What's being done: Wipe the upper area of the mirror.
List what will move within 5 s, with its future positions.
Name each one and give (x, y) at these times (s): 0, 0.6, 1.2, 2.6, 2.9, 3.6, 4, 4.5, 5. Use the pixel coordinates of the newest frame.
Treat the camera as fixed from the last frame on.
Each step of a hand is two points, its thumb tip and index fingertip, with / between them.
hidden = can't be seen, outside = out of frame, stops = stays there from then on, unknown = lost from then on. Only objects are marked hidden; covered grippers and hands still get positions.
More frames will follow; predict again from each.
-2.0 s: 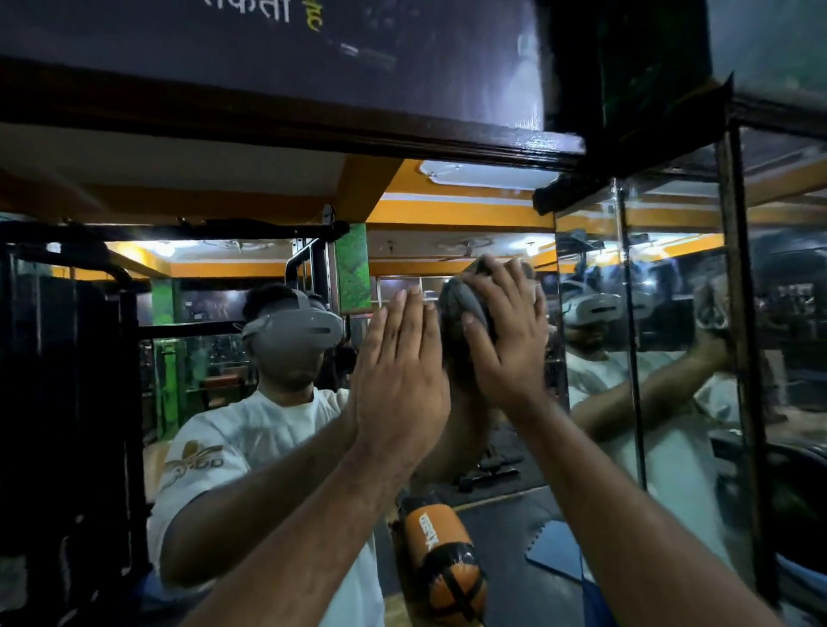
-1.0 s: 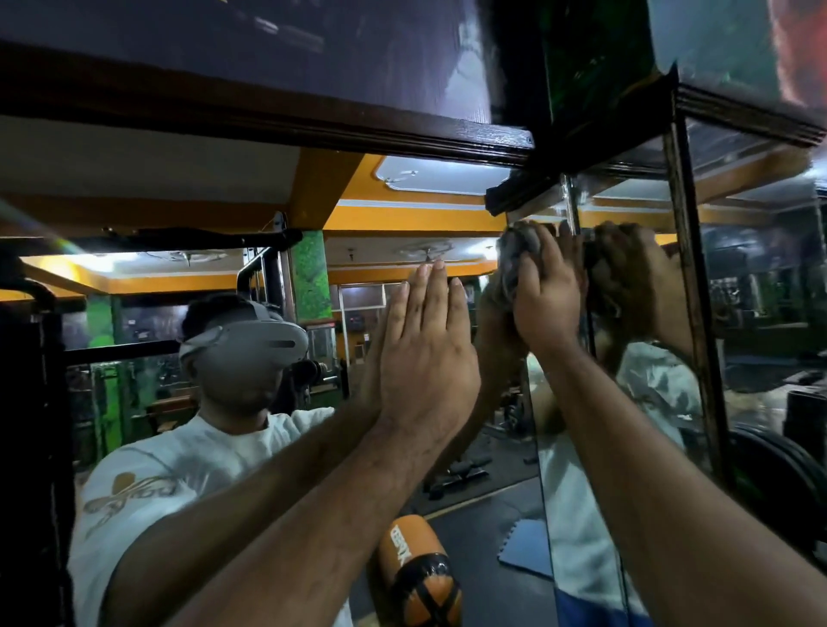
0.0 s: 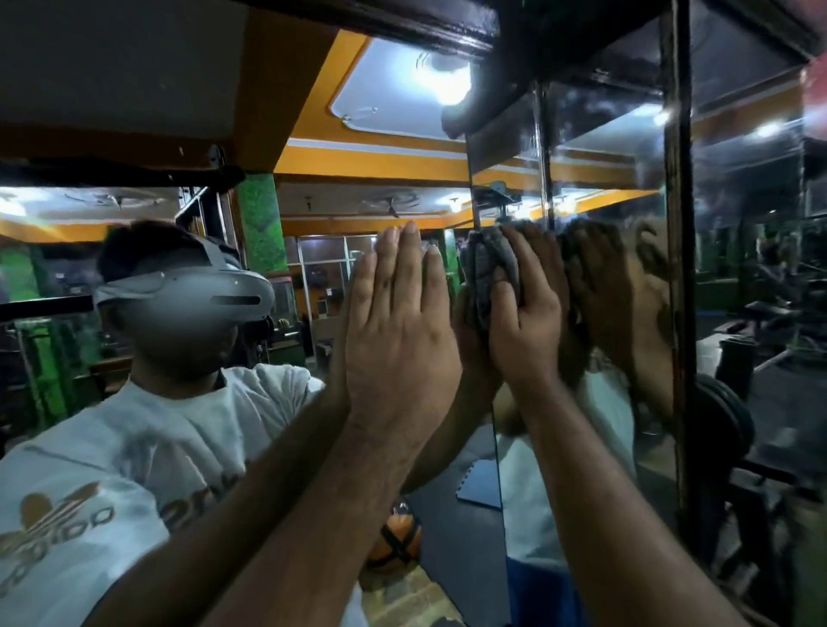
gray cleaning cloth: (501, 271) (491, 276) (494, 272) (424, 304) (465, 286) (352, 285) (264, 286) (266, 306) (148, 305)
left hand: (439, 306)/(424, 235) (440, 307)/(424, 241) (444, 311)/(428, 245) (366, 339)/(338, 251) (335, 342)/(328, 264) (211, 350)/(188, 259) (101, 378)/(64, 273) outside outside
right hand: (500, 275)/(508, 228) (489, 289)/(500, 235) (491, 284)/(499, 229) (396, 332)/(409, 266) (438, 306)/(462, 245) (323, 323)/(327, 240) (234, 327)/(235, 235) (226, 335)/(279, 245) (67, 338)/(155, 240)

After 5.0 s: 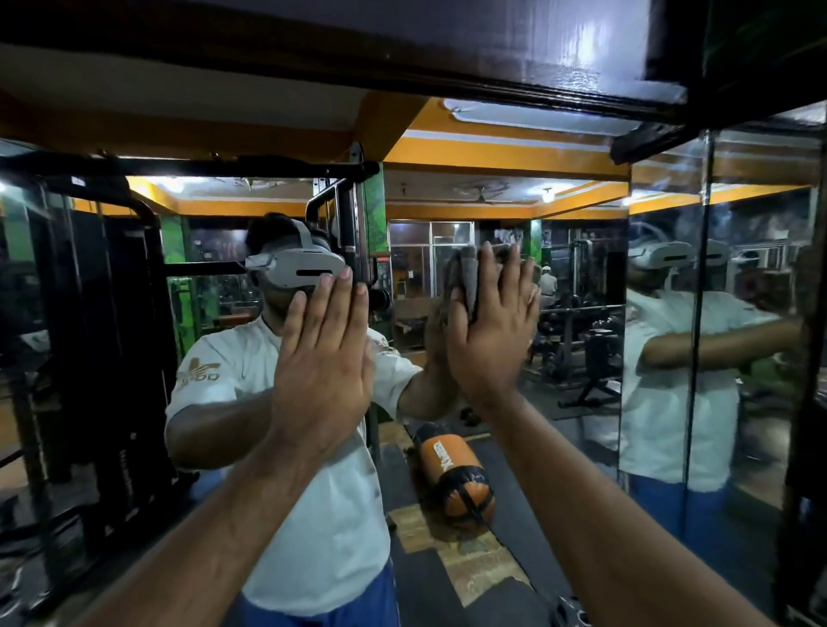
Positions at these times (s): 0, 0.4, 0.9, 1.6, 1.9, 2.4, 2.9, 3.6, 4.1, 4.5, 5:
gray cleaning cloth: (491, 278) (468, 255) (437, 269) (369, 274) (274, 310) (235, 324) (192, 328) (109, 339) outside outside outside
left hand: (366, 336)/(353, 281) (364, 335)/(352, 282) (326, 351)/(310, 298) (234, 344)/(200, 283) (185, 341)/(145, 280) (93, 376)/(31, 306) (57, 390)/(14, 311) outside outside outside outside
right hand: (460, 291)/(491, 245) (440, 266)/(471, 219) (408, 280)/(432, 229) (342, 286)/(371, 234) (245, 328)/(261, 272) (208, 337)/(238, 279) (146, 341)/(198, 284) (57, 351)/(120, 291) outside outside outside

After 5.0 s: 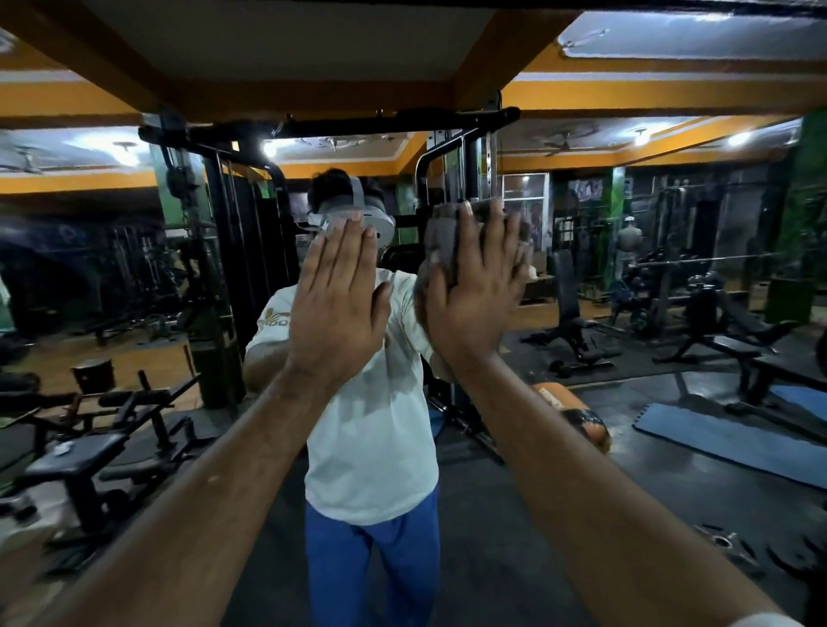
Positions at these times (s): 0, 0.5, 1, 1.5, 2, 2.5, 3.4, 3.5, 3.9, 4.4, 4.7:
gray cleaning cloth: (472, 246) (363, 221) (310, 261) (297, 300) (238, 263) (48, 266) outside outside outside outside outside
left hand: (384, 276)/(362, 221) (310, 279)/(293, 217) (222, 297)/(182, 236) (180, 324)/(131, 268) (116, 323)/(102, 262) outside outside outside outside outside outside
right hand: (437, 252)/(467, 204) (338, 240)/(347, 186) (290, 271)/(302, 216) (265, 306)/(299, 261) (195, 267)/(235, 216) (12, 281)/(33, 216) outside outside outside outside outside

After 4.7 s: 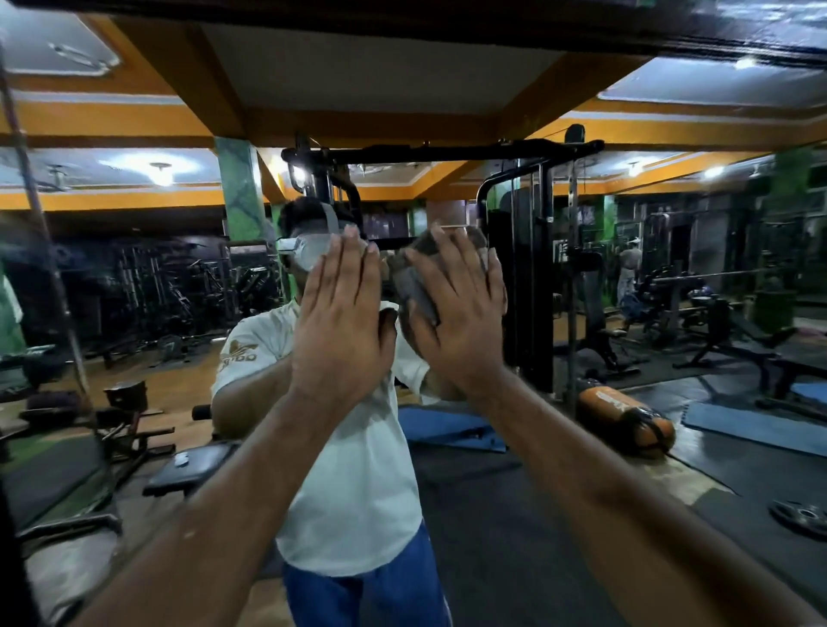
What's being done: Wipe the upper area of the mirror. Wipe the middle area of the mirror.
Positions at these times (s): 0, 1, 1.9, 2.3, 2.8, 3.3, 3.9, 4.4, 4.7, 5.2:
gray cleaning cloth: (439, 271) (369, 251) (220, 280) (82, 273) outside outside outside outside outside outside
left hand: (393, 304)/(365, 240) (261, 326)/(194, 262) (81, 352)/(8, 284) outside outside outside outside outside outside outside
right hand: (414, 291)/(416, 244) (341, 271)/(348, 216) (169, 295)/(190, 240) (34, 297)/(34, 234) outside outside outside outside outside outside

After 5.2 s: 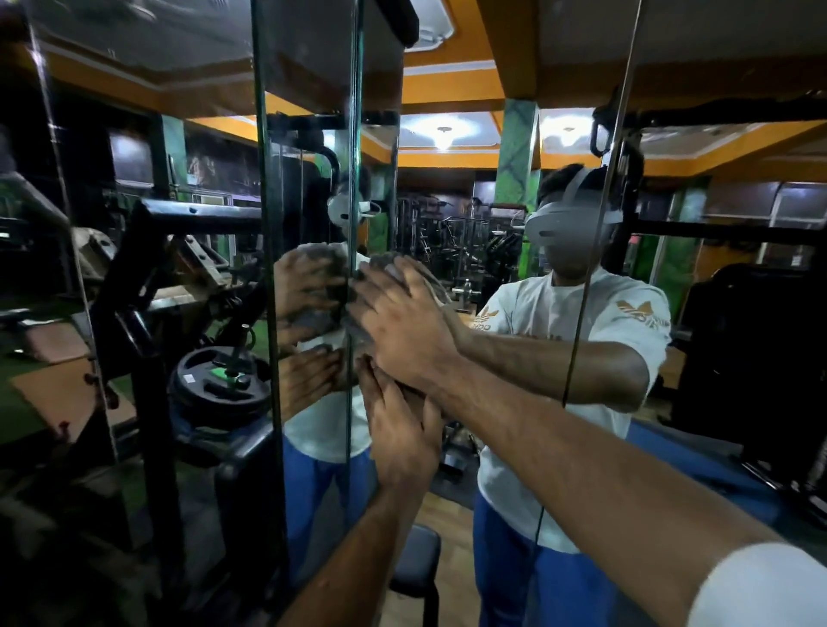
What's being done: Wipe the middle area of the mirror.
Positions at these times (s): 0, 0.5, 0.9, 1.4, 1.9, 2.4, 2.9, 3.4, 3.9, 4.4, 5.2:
gray cleaning cloth: (392, 297) (475, 356) (557, 363) (669, 383) (735, 395) outside outside outside outside outside outside
left hand: (435, 386)/(379, 359) (460, 410)/(410, 366) (481, 413)/(461, 365) (537, 412)/(547, 361) (633, 422)/(650, 374) (731, 441)/(770, 390) outside outside outside outside outside
right hand: (359, 324)/(356, 305) (460, 385)/(440, 353) (528, 370)/(530, 339) (630, 374)/(671, 342) (707, 397)/(736, 357) (807, 441)/outside outside outside outside outside outside

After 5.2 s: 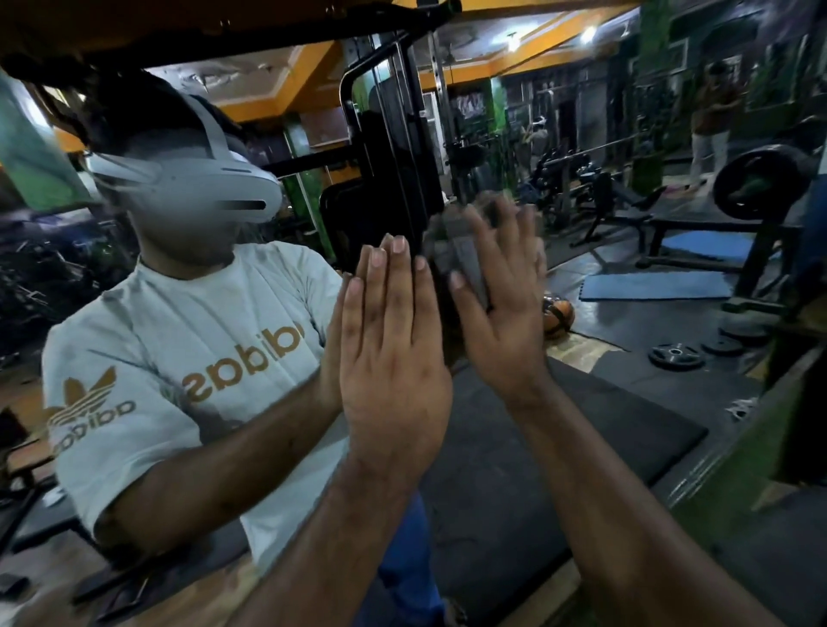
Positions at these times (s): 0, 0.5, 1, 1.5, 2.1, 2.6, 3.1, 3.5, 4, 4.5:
gray cleaning cloth: (476, 255) (528, 243) (579, 252) (631, 223) (670, 170) (710, 191) (724, 186) (742, 178) (792, 154) (811, 114)
left hand: (415, 322)/(404, 251) (485, 309)/(478, 239) (532, 276)/(527, 213) (587, 233)/(587, 177) (636, 213)/(643, 156) (686, 202)/(696, 152) (700, 198)/(709, 142) (730, 179)/(737, 133) (773, 164)/(782, 117) (796, 149)/(800, 113)
right hand: (461, 265)/(482, 207) (515, 255)/(521, 200) (566, 263)/(578, 217) (635, 219)/(648, 182) (661, 183)/(659, 144) (699, 205)/(707, 165) (727, 186)/(739, 150) (744, 178)/(756, 145) (795, 149)/(804, 122) (800, 123)/(812, 89)

